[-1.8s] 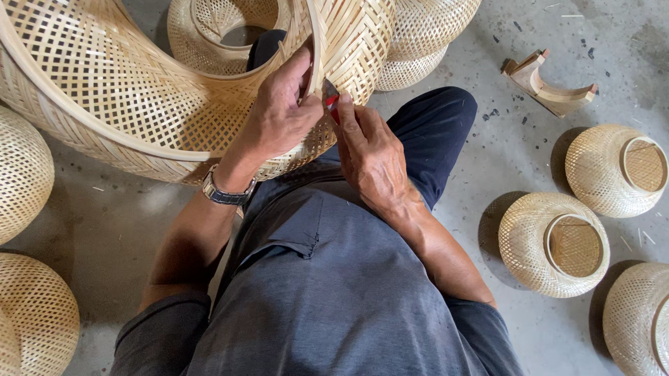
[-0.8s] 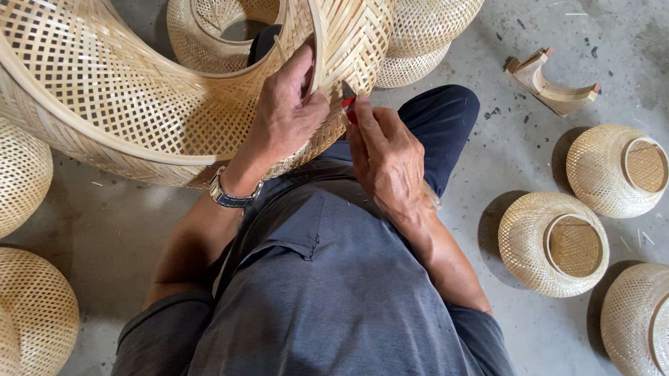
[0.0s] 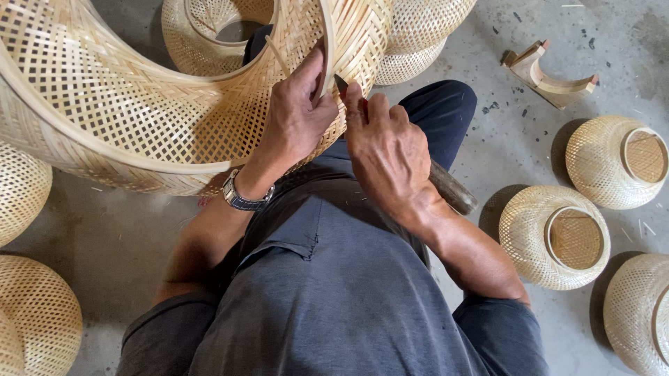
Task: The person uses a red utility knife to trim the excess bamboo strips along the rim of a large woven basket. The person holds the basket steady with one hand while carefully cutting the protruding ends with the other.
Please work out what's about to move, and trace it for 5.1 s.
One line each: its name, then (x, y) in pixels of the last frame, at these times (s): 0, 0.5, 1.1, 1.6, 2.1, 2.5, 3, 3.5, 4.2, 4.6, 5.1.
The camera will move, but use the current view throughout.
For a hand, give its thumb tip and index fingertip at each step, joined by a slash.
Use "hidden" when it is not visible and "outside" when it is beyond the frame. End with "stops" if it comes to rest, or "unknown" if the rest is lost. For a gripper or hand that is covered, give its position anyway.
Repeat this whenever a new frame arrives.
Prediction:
large woven bamboo basket: (188, 102) (193, 97) (196, 94) (194, 95) (195, 92) (200, 85) (204, 82) (203, 82) (218, 82) (220, 85) (223, 79)
red utility knife: (349, 99) (347, 100) (346, 98) (343, 97) (344, 95) (349, 97) (344, 123) (374, 110) (381, 90) (371, 91) (413, 105)
left hand: (332, 90)/(334, 38) (339, 86)/(343, 42) (330, 84)/(337, 41) (330, 80)/(340, 43) (326, 79)/(333, 36) (322, 81)/(335, 50) (319, 76)/(332, 47) (327, 86)/(335, 59) (330, 96)/(340, 70) (329, 99)/(346, 69) (322, 94)/(337, 46)
right hand: (374, 127)/(360, 82) (347, 118)/(353, 85) (346, 119)/(355, 82) (341, 115)/(349, 79) (346, 114)/(353, 78) (353, 116)/(352, 80) (345, 141)/(347, 104) (363, 120)/(376, 79) (355, 99)/(357, 74) (345, 98)/(350, 82) (385, 101)/(381, 82)

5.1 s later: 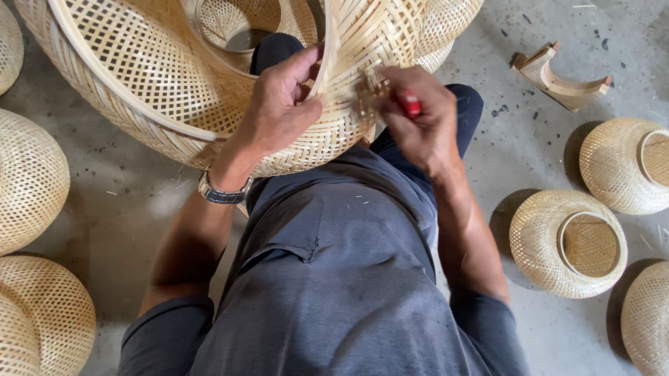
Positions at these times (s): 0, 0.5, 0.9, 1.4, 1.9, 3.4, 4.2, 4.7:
large woven bamboo basket: (222, 84) (231, 85) (232, 82) (248, 73) (255, 66) (205, 94) stops
red utility knife: (409, 103) (432, 109) (415, 117) (431, 88) (439, 63) (376, 111) (366, 104) (356, 103)
left hand: (319, 96)/(332, 48) (334, 76)/(317, 75) (325, 67)/(313, 74) (329, 26)/(321, 50) (300, 71)/(330, 38) (323, 88)/(314, 54) (336, 103)/(324, 65) (331, 101)/(327, 70)
right hand: (382, 100)/(376, 82) (396, 93)/(430, 61) (382, 101)/(396, 73) (397, 91)/(441, 30) (406, 67)/(447, 9) (369, 120)/(383, 85) (363, 126)/(382, 92) (350, 122)/(364, 81)

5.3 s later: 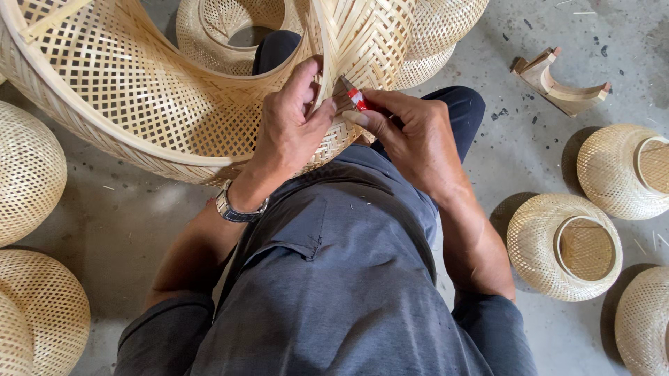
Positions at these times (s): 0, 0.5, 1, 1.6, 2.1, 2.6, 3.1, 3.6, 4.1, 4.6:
red utility knife: (358, 101) (359, 110) (360, 111) (353, 105) (354, 104) (356, 100) (359, 99) (371, 108) (371, 100) (371, 94)
left hand: (333, 97)/(328, 62) (332, 94)/(324, 71) (341, 97)/(331, 75) (342, 88)/(331, 74) (344, 90)/(332, 74) (348, 90)/(334, 75) (351, 90)/(339, 74) (355, 88)/(342, 78) (349, 84)/(341, 82) (350, 86)/(341, 75)
right hand: (354, 115)/(359, 89) (361, 123)/(364, 109) (361, 121)/(369, 122) (357, 119)/(362, 98) (358, 121)/(358, 93) (363, 125)/(369, 85) (364, 123)/(373, 86) (364, 112)/(371, 88) (373, 105)/(368, 119) (366, 95)/(366, 106)

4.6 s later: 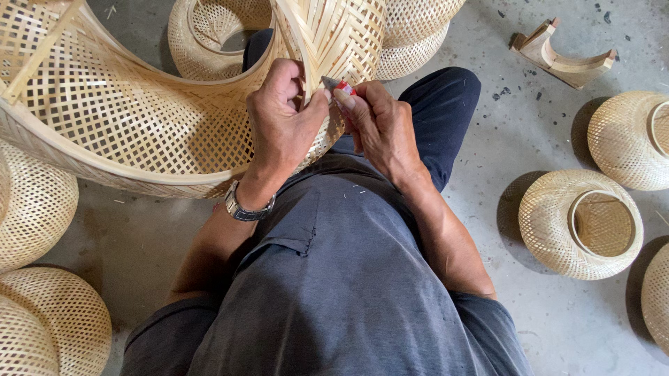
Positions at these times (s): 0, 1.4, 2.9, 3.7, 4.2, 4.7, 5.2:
large woven bamboo basket: (188, 101) (186, 102) (185, 100) (199, 92) (197, 93) (177, 105) (166, 113)
red utility knife: (346, 91) (351, 80) (341, 120) (397, 82) (398, 53) (372, 84) (341, 121)
left hand: (324, 86)/(314, 75) (323, 85)/(314, 77) (312, 94)/(307, 74) (259, 48)/(276, 5) (271, 56)/(286, 69) (275, 67)/(275, 55) (282, 91)/(277, 81)
right hand: (341, 93)/(344, 104) (350, 84)/(352, 101) (327, 121)/(319, 68) (359, 83)/(392, 28) (365, 56)/(397, 5) (386, 82)/(378, 52) (333, 134)/(357, 76)

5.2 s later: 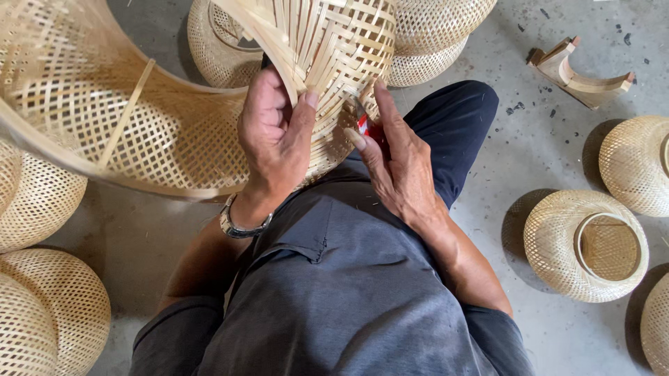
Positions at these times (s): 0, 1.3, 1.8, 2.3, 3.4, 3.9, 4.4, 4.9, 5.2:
large woven bamboo basket: (193, 104) (203, 103) (202, 101) (202, 96) (204, 97) (203, 94) stops
left hand: (310, 90)/(306, 80) (318, 110)/(290, 87) (320, 107)/(280, 78) (322, 103)/(286, 77) (327, 108)/(282, 76) (318, 105)/(282, 66) (312, 97)/(274, 60) (320, 105)/(284, 57) (322, 106)/(294, 60)
right hand: (355, 137)/(386, 80) (378, 128)/(368, 139) (359, 146)/(367, 132) (351, 139)/(365, 116) (367, 132)/(361, 126) (362, 139)/(362, 135) (356, 142)/(362, 133) stops

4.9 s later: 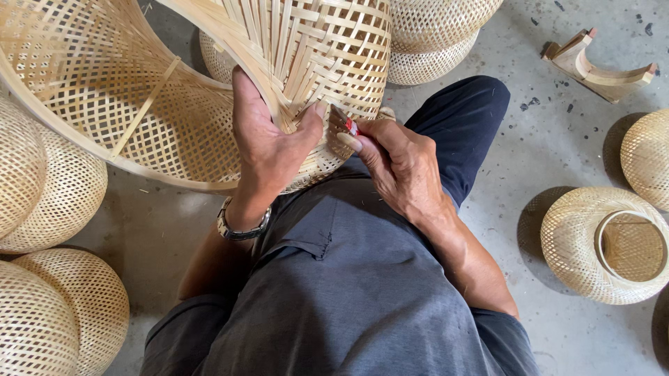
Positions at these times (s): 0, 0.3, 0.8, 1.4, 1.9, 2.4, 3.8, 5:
red utility knife: (351, 127) (352, 128) (355, 126) (357, 126) (358, 124) (363, 129) (358, 124) (366, 123)
left hand: (317, 105)/(279, 58) (320, 106)/(289, 61) (323, 108)/(284, 59) (326, 108)/(290, 57) (330, 104)/(299, 66) (328, 100)/(294, 58) (335, 103)/(302, 64) (333, 92)/(306, 59)
right hand: (350, 140)/(358, 128) (352, 141)/(358, 129) (357, 137)/(357, 130) (355, 137)/(362, 116) (353, 136)/(366, 115) (354, 141)/(370, 125) (352, 140)/(366, 119) (346, 130)/(372, 101)

